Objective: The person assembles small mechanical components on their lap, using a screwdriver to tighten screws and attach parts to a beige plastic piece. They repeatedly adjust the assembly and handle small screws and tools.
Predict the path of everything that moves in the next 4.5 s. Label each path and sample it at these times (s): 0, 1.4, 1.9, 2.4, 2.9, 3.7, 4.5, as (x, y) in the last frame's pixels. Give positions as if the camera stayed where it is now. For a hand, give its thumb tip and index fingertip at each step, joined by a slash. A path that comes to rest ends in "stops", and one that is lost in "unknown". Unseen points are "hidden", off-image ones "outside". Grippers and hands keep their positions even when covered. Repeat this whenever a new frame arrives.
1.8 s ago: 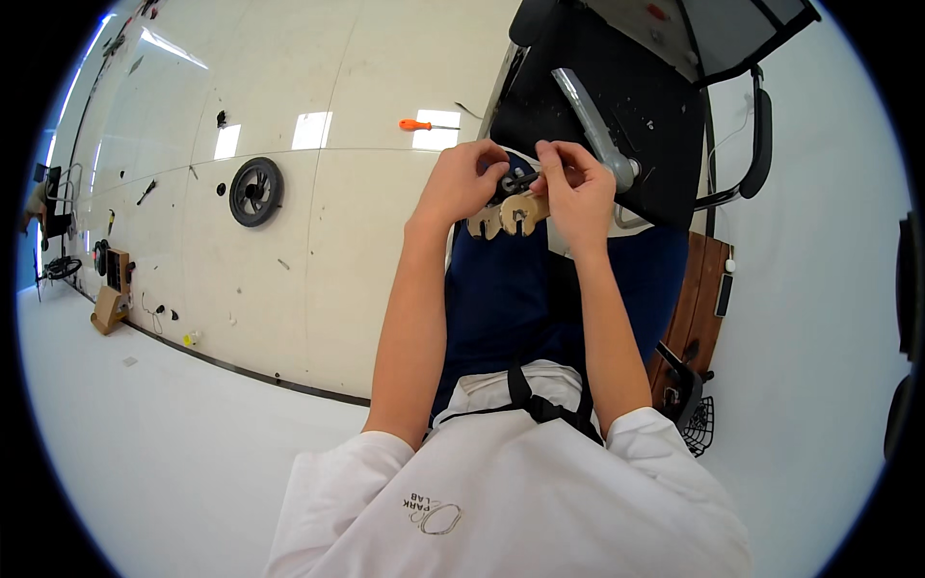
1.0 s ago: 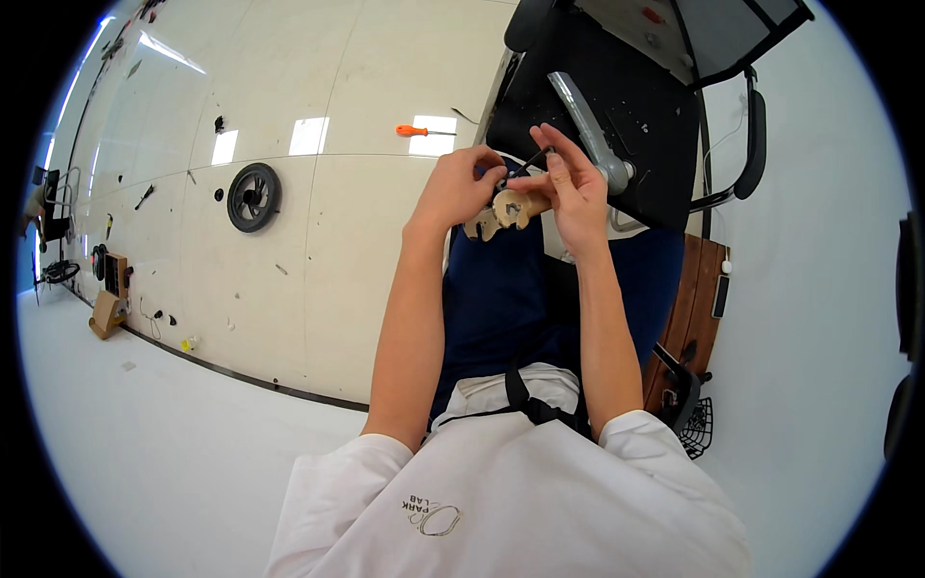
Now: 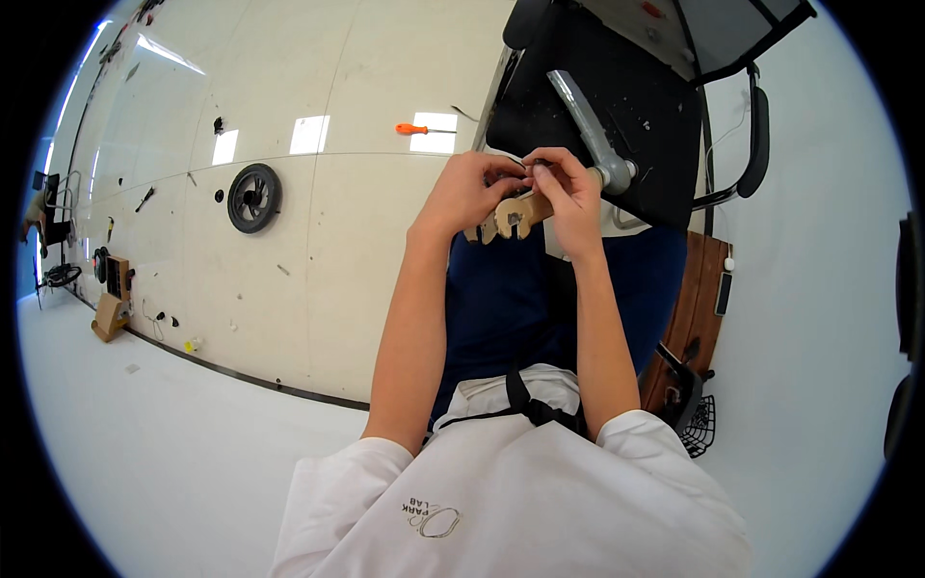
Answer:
black hex key: (532, 166) (529, 173) (530, 175) (526, 186) (523, 177) hidden hidden
beige plastic bike fork: (516, 215) (516, 213) (518, 213) (519, 215) (519, 215) (533, 201) (518, 206)
left hand: (516, 185)/(521, 176) (496, 193)/(505, 175) (496, 195)/(507, 175) (500, 202)/(510, 180) (496, 199)/(509, 180) (514, 193)/(517, 180) (496, 190)/(504, 176)
right hand: (536, 163)/(526, 156) (545, 162)/(534, 150) (548, 150)/(544, 136) (542, 182)/(534, 179) (542, 181)/(542, 155) (570, 146)/(563, 130) (527, 164)/(527, 147)

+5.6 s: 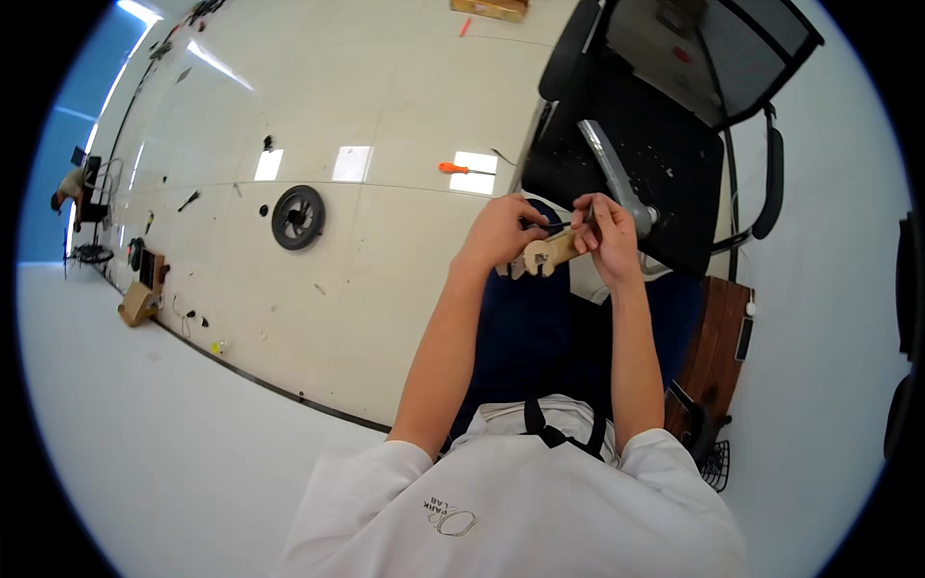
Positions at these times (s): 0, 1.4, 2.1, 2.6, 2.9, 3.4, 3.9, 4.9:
black hex key: (564, 224) (554, 225) (584, 227) (573, 227) (567, 228) (555, 214) (558, 217) (572, 202)
right hand: (596, 192)/(575, 201) (562, 194)/(561, 195) (611, 200)/(604, 201) (588, 192)/(581, 198) (579, 193)/(573, 200) (552, 184)/(550, 189) (568, 209)/(568, 203) (567, 208)/(569, 209)

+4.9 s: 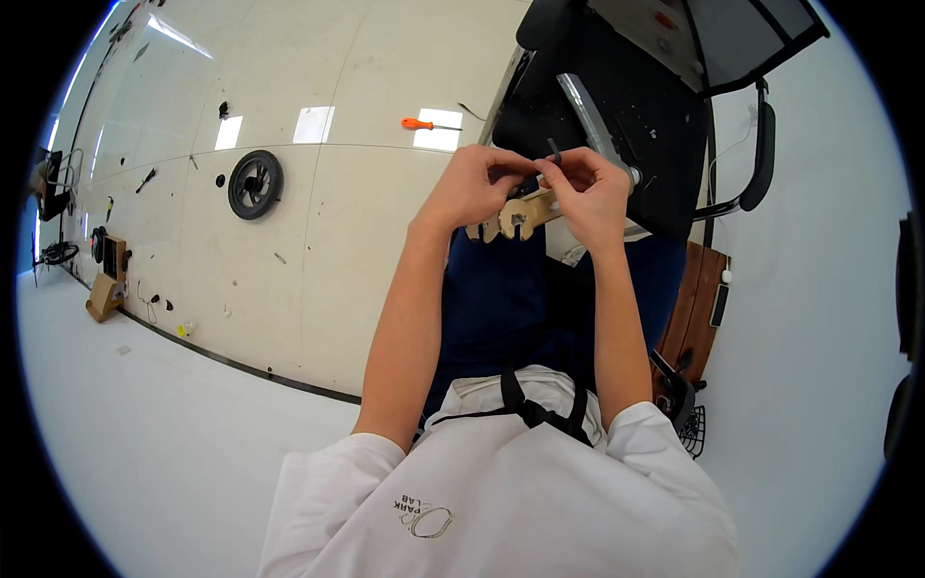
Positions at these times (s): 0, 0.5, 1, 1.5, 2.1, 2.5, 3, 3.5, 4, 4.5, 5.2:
black hex key: (551, 156) (534, 166) (541, 171) (563, 174) (560, 163) (564, 177) (551, 157) (545, 170) (551, 174) (547, 173) (541, 180)
beige plastic bike fork: (523, 215) (524, 215) (528, 214) (550, 212) (543, 206) (541, 217) (522, 219) stops
left hand: (517, 178)/(531, 168) (522, 181)/(532, 169) (528, 179)/(535, 165) (539, 191)/(545, 177) (539, 182)/(543, 170) (534, 200)/(538, 187) (519, 187)/(522, 177) (507, 196)/(517, 175) (505, 193)/(516, 177) (497, 193)/(512, 176) (508, 199)/(513, 183)
right hand: (544, 163)/(547, 163) (542, 169)/(536, 152) (551, 171)/(544, 157) (587, 175)/(588, 153) (592, 155)/(572, 152) (581, 164)/(568, 157) (544, 171)/(552, 158) (557, 170)/(549, 139) (564, 171)/(566, 145) (546, 179)/(558, 155) (551, 169)/(565, 176)

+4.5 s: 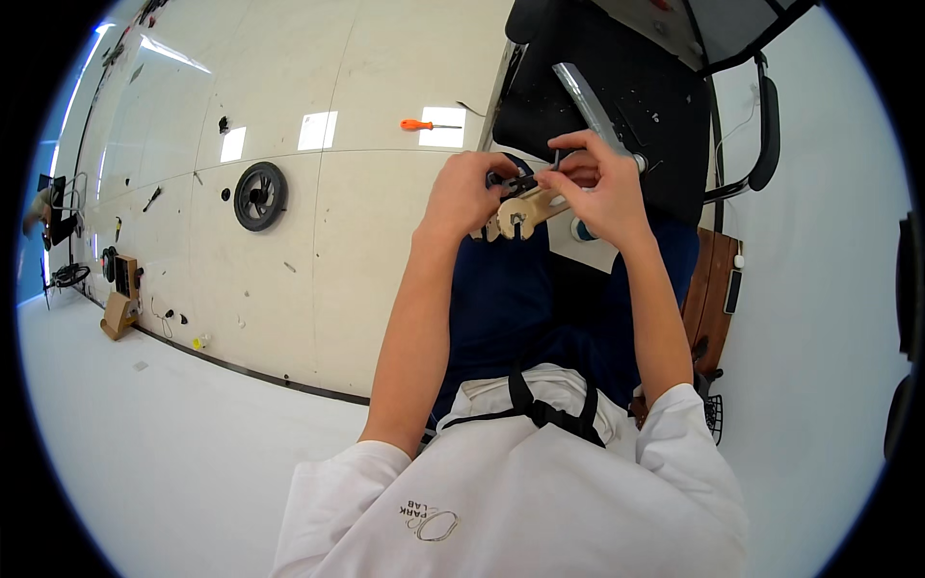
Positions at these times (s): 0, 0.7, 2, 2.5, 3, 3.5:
black hex key: (546, 169) (540, 176) (538, 176) (543, 182) (533, 177) (554, 188)
beige plastic bike fork: (526, 214) (528, 212) (529, 214) (531, 211) (528, 208) (557, 204)
small black brake part: (510, 184) (513, 183) (510, 184) (513, 185) (511, 180) (531, 184)
left hand: (498, 191)/(513, 173) (510, 197)/(514, 180) (509, 199)/(513, 178) (510, 197)/(512, 178) (510, 194)/(517, 180) (522, 199)/(531, 181)
right hand: (545, 175)/(556, 149) (549, 164)/(564, 171) (554, 138)/(551, 166) (565, 180)/(559, 169) (566, 163)/(553, 159) (574, 176)/(573, 182)

